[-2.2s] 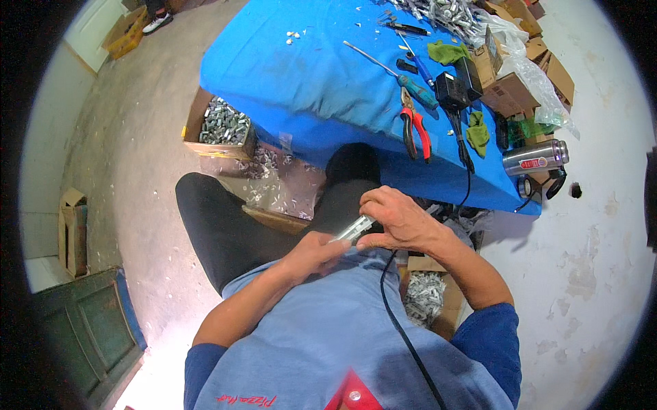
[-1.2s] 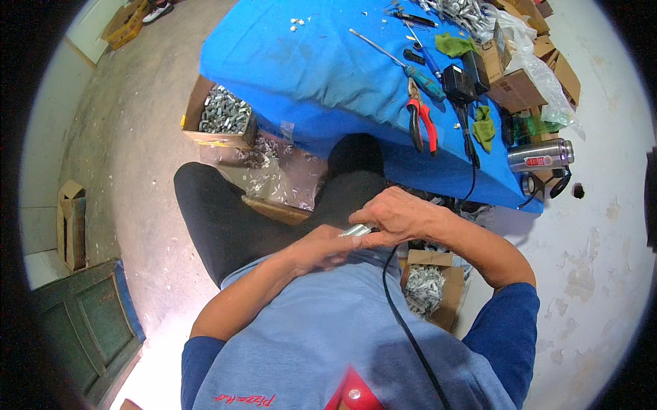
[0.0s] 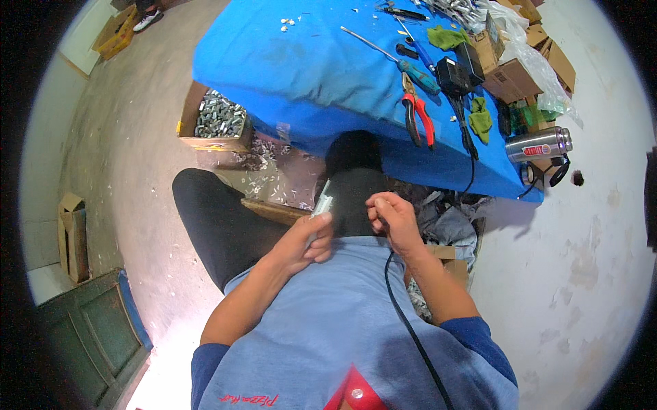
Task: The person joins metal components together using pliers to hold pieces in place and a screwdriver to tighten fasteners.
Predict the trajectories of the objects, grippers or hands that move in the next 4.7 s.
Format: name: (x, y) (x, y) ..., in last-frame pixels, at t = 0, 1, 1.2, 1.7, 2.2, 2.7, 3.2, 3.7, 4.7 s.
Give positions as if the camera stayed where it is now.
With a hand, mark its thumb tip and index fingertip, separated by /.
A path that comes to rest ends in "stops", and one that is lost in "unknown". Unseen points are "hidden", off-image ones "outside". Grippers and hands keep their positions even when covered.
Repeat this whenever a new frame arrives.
slim silver-white device assembly: (321, 211) (333, 224) (332, 224) (333, 214) (332, 209) (337, 202) (333, 197) stops
left hand: (327, 213)/(319, 235) (323, 200)/(329, 244) (322, 199)/(339, 235) (321, 201)/(335, 231) (325, 202)/(337, 220) (334, 208)/(337, 226) (328, 200)/(330, 224) stops
right hand: (377, 201)/(368, 203) (353, 196)/(339, 194) (352, 191)/(341, 191) (351, 185)/(340, 180) (340, 199)/(332, 186) (344, 202)/(334, 188) (343, 193)/(337, 188) (340, 200)/(340, 192) (340, 199)/(343, 195)

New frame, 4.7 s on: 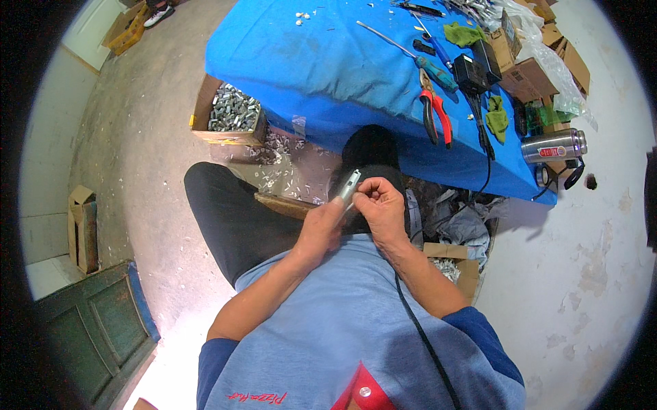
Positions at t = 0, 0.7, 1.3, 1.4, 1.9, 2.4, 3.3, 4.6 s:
slim silver-white device assembly: (346, 195) (343, 202) (340, 221) (336, 221) (334, 225) (335, 226) stops
left hand: (338, 197)/(340, 223) (335, 194)/(349, 215) (334, 193)/(350, 204) (332, 193)/(347, 203) (335, 196)/(352, 209) (335, 197)/(350, 215) (335, 198)/(347, 220) (326, 190)/(330, 213)
right hand: (355, 196)/(358, 191) (356, 188)/(354, 182) (340, 194)/(341, 191) (339, 195)/(339, 189) (346, 202)/(340, 191) (347, 203)/(344, 200) (344, 205)/(348, 200) (337, 212)/(339, 197)

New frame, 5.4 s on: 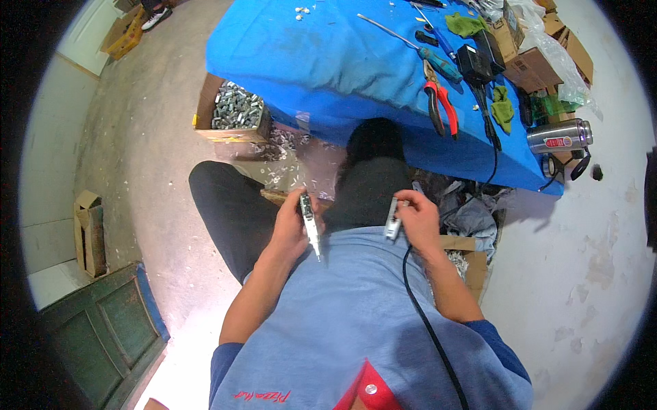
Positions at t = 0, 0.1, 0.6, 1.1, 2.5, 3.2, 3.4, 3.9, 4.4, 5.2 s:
slim silver-white device assembly: (310, 223) (321, 225) (338, 228) (349, 234) (339, 188) (337, 193) (338, 193) (340, 187) (346, 183) (335, 185)
small gray casing piece: (393, 220) (433, 231) hidden hidden hidden hidden hidden hidden hidden hidden
stainless steel thermos: (560, 136) (560, 136) (560, 136) (560, 136) (560, 136) (560, 136) (560, 136) (561, 136) (569, 162) (603, 198)
left hand: (300, 186)/(312, 208) (311, 186)/(323, 210) (332, 185)/(341, 211) (347, 183)/(360, 206) (325, 186)/(331, 215) (326, 187)/(329, 215) (329, 185)/(333, 212) (330, 182)/(334, 207) (338, 176)/(341, 201) (325, 179)/(329, 203)
right hand: (398, 208)/(393, 197) (439, 222)/(436, 214) (443, 233)/(442, 228) (357, 210)/(348, 198) (497, 338)/(502, 315) (554, 145)/(567, 155) (562, 144)/(574, 164) (559, 125)/(570, 142) (553, 163)/(570, 160) (577, 226)/(594, 188)

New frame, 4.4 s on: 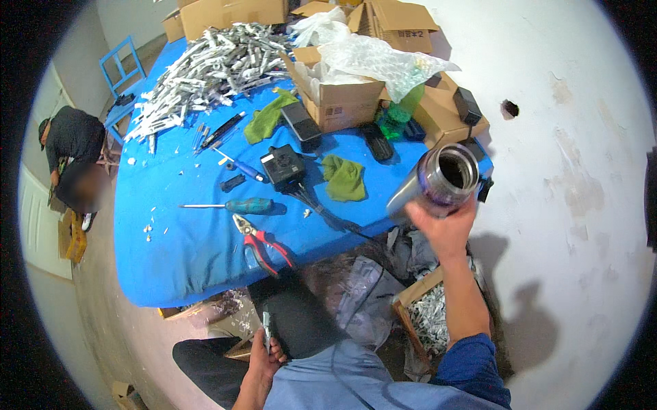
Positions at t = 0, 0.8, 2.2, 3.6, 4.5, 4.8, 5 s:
slim silver-white device assembly: (267, 329) (262, 333) (261, 330) (257, 326) (234, 308) (228, 304) (212, 281)
stainless steel thermos: (431, 187) (350, 359) (433, 325) (439, 142) (424, 146) stops
left hand: (258, 327)/(270, 344) (253, 332)/(266, 348) (252, 330)/(265, 345) (248, 326)/(262, 344) (228, 310)/(242, 330) (220, 305)/(237, 326) (206, 283)/(223, 304)
right hand: (409, 208)/(439, 172) (371, 374)/(351, 342) (459, 356)/(484, 353) (432, 138)/(454, 126) (324, 243)/(328, 223) (271, 224)/(271, 204) (258, 212)/(256, 192)

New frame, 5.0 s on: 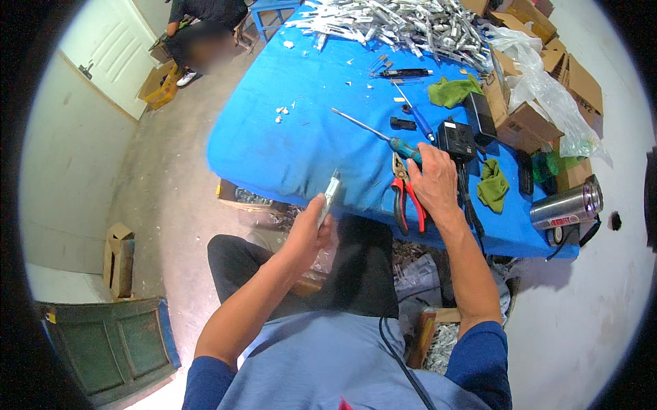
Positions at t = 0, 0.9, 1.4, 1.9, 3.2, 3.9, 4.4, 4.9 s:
teal-handled screwdriver: (396, 145) (421, 239) (410, 242) (411, 245) (412, 245) (410, 241) (411, 242) (404, 241)
right hand: (412, 164)/(422, 147) (434, 260)/(438, 241) (424, 264)/(425, 245) (425, 266)/(425, 248) (427, 263)/(425, 248) (427, 258)/(426, 243) (427, 259)/(426, 244) (422, 260)/(420, 244)

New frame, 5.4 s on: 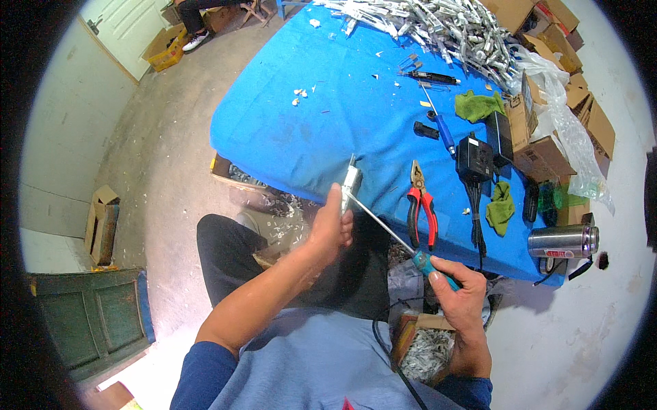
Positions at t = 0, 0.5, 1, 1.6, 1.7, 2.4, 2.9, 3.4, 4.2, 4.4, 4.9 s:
teal-handled screwdriver: (420, 259) (425, 257) (425, 255) (428, 253) (428, 253) (438, 232) (441, 224) (447, 245) (428, 254) stops
right hand: (432, 277)/(435, 260) (436, 277)/(439, 261) (435, 276)/(437, 260) (438, 275)/(438, 257) (438, 275)/(438, 257) (454, 255)/(451, 237) (457, 239)/(454, 222) (462, 257)/(460, 242) (444, 267)/(439, 250) (441, 272)/(437, 256) (439, 276)/(436, 260)

